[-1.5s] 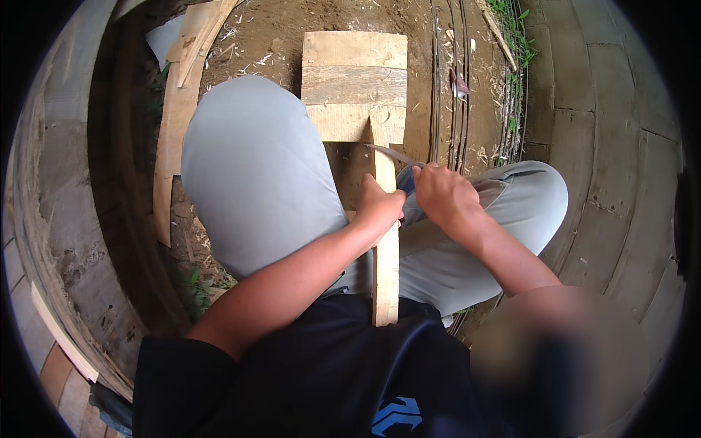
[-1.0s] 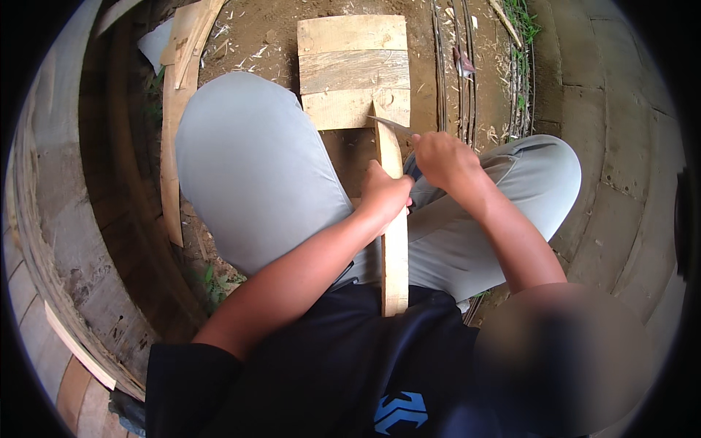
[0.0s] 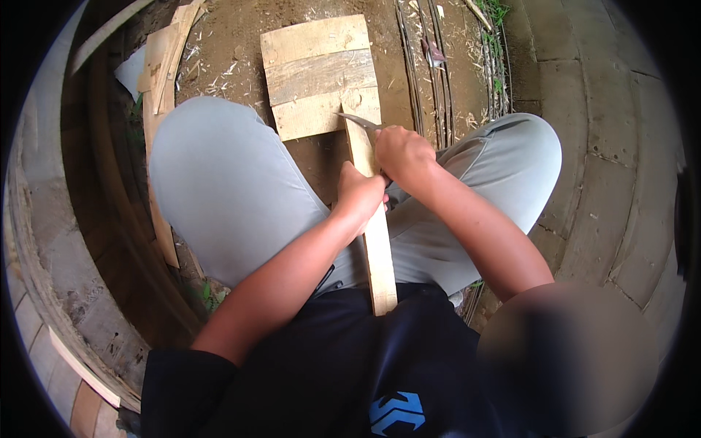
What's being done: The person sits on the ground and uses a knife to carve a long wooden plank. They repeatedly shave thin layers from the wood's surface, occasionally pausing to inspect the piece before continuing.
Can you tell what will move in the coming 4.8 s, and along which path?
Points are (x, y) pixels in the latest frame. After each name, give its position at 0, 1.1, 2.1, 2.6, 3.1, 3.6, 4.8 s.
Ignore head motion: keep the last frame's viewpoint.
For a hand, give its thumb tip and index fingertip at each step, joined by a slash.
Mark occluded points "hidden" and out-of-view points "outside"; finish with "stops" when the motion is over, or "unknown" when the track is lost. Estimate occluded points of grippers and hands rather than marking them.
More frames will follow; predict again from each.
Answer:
carving knife: (373, 128) (378, 123) (379, 137) (391, 138) (376, 119) (390, 137) (376, 136)
right hand: (385, 144)/(396, 152) (389, 135)/(398, 141) (389, 151)/(398, 162) (402, 149)/(415, 158) (392, 136)/(395, 137) (398, 148)/(412, 154) (385, 155)/(391, 158)

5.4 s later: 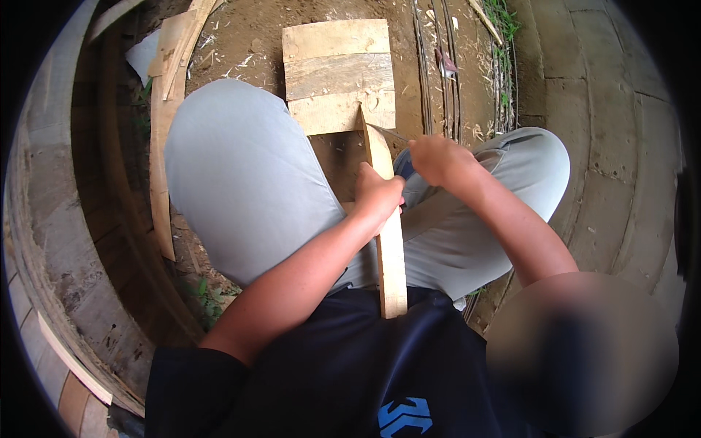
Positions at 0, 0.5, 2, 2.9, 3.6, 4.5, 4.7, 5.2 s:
long pointed wooden plank: (387, 212) (385, 215) (389, 219) (383, 215) (393, 192) (389, 9) (358, 42) (404, 20)
carving knife: (405, 141) (390, 122) (407, 139) (394, 139) (431, 69) outside outside outside
left hand: (401, 180)/(385, 175) (398, 182)/(386, 175) (403, 185)/(389, 178) (401, 179)/(392, 178) (417, 168)/(398, 160) outside outside outside/(416, 1)
right hand: (415, 153)/(423, 159) (400, 146)/(403, 144) (411, 149)/(426, 161) (401, 160)/(405, 161) (433, 79)/(453, 91) outside outside outside

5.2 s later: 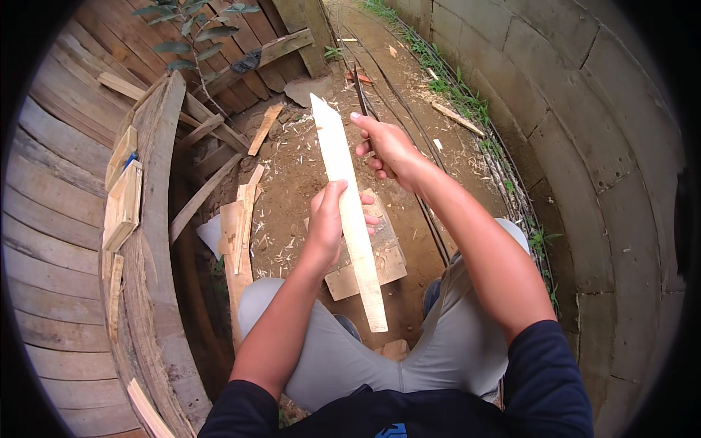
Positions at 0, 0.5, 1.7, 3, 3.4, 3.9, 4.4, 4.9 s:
long pointed wooden plank: (350, 212) (357, 214) (359, 237) (420, 307) (425, 309) (428, 310) (429, 311) (439, 313)
carving knife: (365, 113) (373, 115) (377, 122) (409, 223) (410, 252) (412, 262) (409, 260) (423, 256)
left hand: (341, 179)/(358, 188) (344, 178)/(363, 191) (342, 175)/(363, 183) (393, 256)/(405, 266) (409, 262)/(405, 268) (411, 268)/(399, 269) (415, 264)/(404, 269) (423, 272)/(418, 276)
right hand: (355, 116)/(359, 139) (343, 141)/(366, 141) (350, 140)/(369, 147) (411, 229)/(426, 226) (409, 249)/(435, 253) (413, 260)/(432, 268) (415, 262)/(432, 272) (428, 260)/(440, 255)

